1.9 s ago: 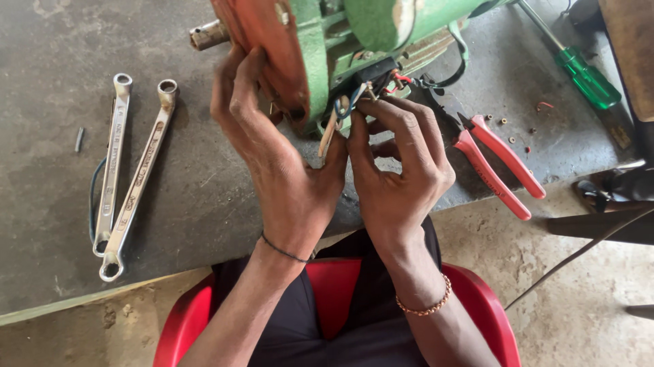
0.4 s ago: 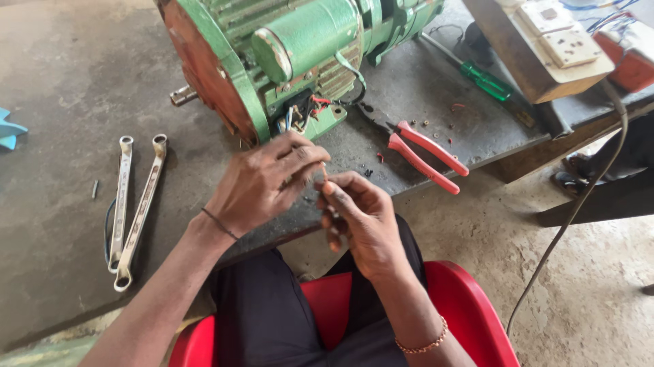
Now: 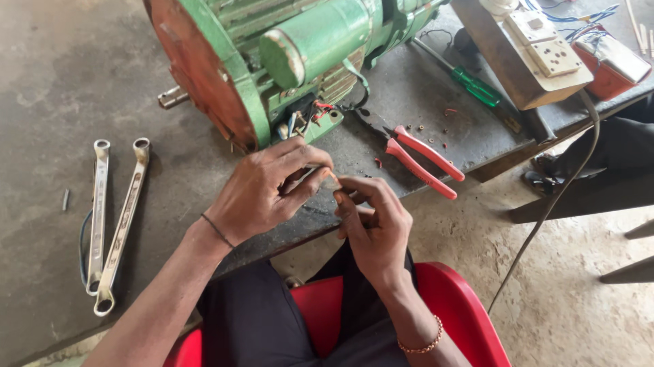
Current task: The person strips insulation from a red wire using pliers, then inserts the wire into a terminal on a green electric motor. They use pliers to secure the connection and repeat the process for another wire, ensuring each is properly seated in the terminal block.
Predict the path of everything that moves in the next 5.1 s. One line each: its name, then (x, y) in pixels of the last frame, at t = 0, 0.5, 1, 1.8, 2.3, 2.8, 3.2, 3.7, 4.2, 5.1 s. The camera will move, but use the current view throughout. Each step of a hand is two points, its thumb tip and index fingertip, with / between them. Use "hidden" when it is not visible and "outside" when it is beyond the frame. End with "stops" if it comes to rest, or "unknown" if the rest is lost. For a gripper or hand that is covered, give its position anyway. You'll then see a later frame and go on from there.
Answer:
left hand: (323, 175)/(325, 161) (325, 172)/(325, 159) (323, 171)/(325, 162) (317, 175)/(317, 166) (305, 185)/(322, 166) (302, 184)/(321, 165) (308, 174)/(320, 161) (312, 180)/(312, 158) (309, 182)/(318, 160) (314, 192)/(324, 170)
right hand: (338, 198)/(340, 180) (349, 178)/(335, 188) (337, 183)/(340, 172) (338, 187)/(321, 191) (326, 203)/(345, 168) (337, 175)/(338, 166) (324, 204)/(319, 203) (345, 203)/(351, 178) (319, 206)/(322, 183) (334, 183)/(333, 174)

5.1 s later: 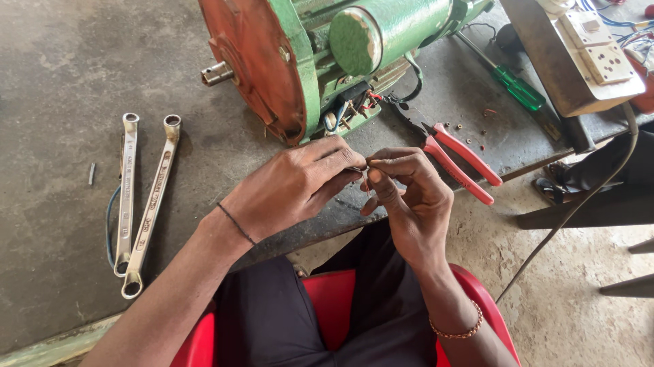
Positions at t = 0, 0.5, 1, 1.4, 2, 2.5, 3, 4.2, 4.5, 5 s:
thin blade knife with brown handle: (548, 125) (548, 125) (548, 125) (548, 125) (548, 125) (553, 126) (526, 160) (592, 183) (403, 202) (360, 194)
white-sleeved copper motor wires: (356, 165) (357, 166) (355, 167) (354, 167) (343, 170) (329, 170) (338, 166) (337, 167) (337, 168) (342, 167)
left hand: (351, 187)/(363, 164) (354, 183)/(365, 160) (352, 182)/(361, 162) (355, 181)/(365, 160) (329, 187)/(352, 161) (318, 193)/(337, 178) (340, 178)/(346, 161) (327, 174)/(350, 157) (332, 173)/(353, 156) (325, 176)/(356, 155)
right hand: (372, 179)/(372, 169) (383, 176)/(376, 177) (387, 178)/(399, 158) (377, 184)/(378, 167) (370, 200)/(376, 183) (564, 143)/(567, 122) (518, 178)/(533, 151) outside (411, 222)/(390, 170) (355, 209)/(372, 155)

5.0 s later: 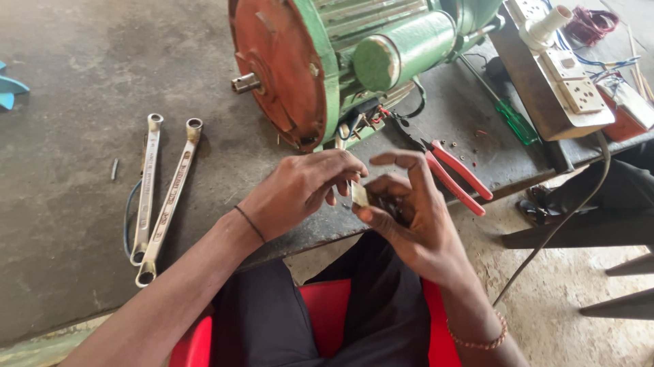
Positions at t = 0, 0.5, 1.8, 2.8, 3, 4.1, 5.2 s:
thin blade knife with brown handle: (366, 200) (439, 261) (455, 158) (377, 187) (438, 221) (368, 209) (383, 181)
left hand: (333, 183)/(363, 164) (343, 180)/(364, 174) (347, 180)/(348, 186) (344, 183)/(352, 178) (347, 181)/(355, 177) (341, 184)/(364, 165) (337, 187)/(363, 169)
right hand: (362, 213)/(378, 165) (411, 247)/(426, 223) (381, 214)/(388, 214) (357, 199)/(370, 182) (402, 214)/(431, 198) (367, 196)/(374, 180) (352, 186)/(393, 156)

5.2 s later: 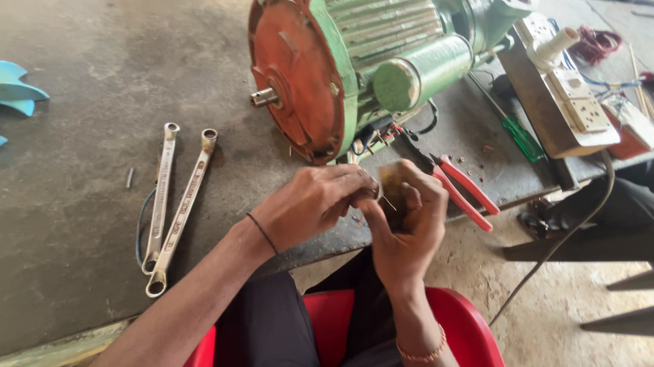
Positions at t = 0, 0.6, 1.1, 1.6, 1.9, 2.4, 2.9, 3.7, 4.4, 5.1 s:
thin blade knife with brown handle: (394, 196) (393, 206) (427, 232) (470, 268) (373, 218) (453, 253) (386, 199) (509, 149) (516, 163) (516, 163)
white-sleeved copper motor wires: (370, 187) (367, 190) (367, 191) (364, 187) (368, 186) (363, 188) (362, 192) (352, 191) (360, 195) (364, 197)
left hand: (347, 200)/(375, 184) (344, 202)/(372, 188) (348, 202)/(376, 188) (353, 195)/(369, 188) (340, 203)/(370, 179) (352, 197)/(368, 190) (345, 206)/(377, 188) (326, 194)/(360, 188) (338, 193)/(368, 186) (347, 207)/(377, 191)
right hand: (363, 200)/(406, 172) (372, 203)/(402, 183) (371, 249)/(376, 219) (420, 263)/(445, 237) (374, 224)/(388, 197) (461, 237)/(473, 223) (367, 199)/(391, 185) (498, 149)/(503, 127) (366, 219)/(367, 204) (386, 210)/(375, 208)

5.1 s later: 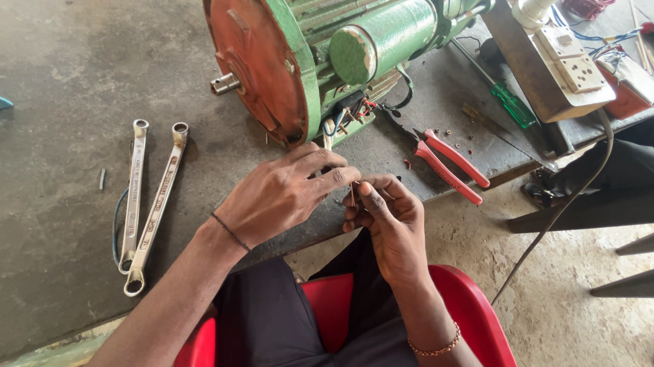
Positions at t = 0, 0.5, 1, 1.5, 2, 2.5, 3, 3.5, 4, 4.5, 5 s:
left hand: (329, 189)/(357, 171) (345, 187)/(357, 168) (341, 186)/(357, 167) (341, 187)/(357, 166) (344, 186)/(357, 165) (344, 190)/(357, 166) (342, 189)/(357, 165) (344, 188)/(357, 166) (347, 187)/(356, 166) (335, 193)/(355, 171) (338, 186)/(344, 173)
right hand: (369, 190)/(358, 188) (375, 193)/(396, 173) (355, 187)/(354, 180) (354, 191)/(360, 179) (392, 184)/(389, 174) (377, 195)/(358, 193) (371, 182)/(362, 198) (363, 194)/(368, 187) (362, 200)/(365, 191) (385, 211)/(381, 194) (436, 190)/(437, 147)

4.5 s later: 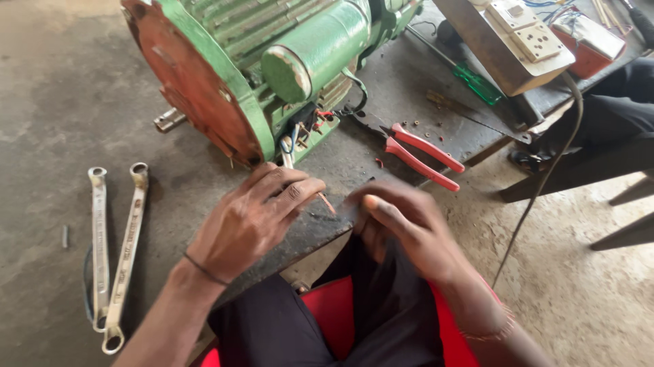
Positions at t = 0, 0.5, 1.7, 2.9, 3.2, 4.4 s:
red-handled pliers: (408, 148) (404, 145) (412, 186) (413, 190) (399, 193) (402, 222)
white-sleeved copper motor wires: (312, 189) (312, 184) (315, 173) (318, 179) (314, 178) (320, 181)
left hand: (309, 205)/(323, 180) (309, 199)/(312, 184) (313, 183)/(316, 176) (313, 194)/(318, 180) (311, 195)/(316, 181) (319, 192)/(323, 180)
right hand: (362, 214)/(356, 196) (414, 181)/(407, 137) (419, 198)/(412, 176) (421, 216)/(411, 189) (419, 212)/(405, 196) (426, 244)/(403, 225)

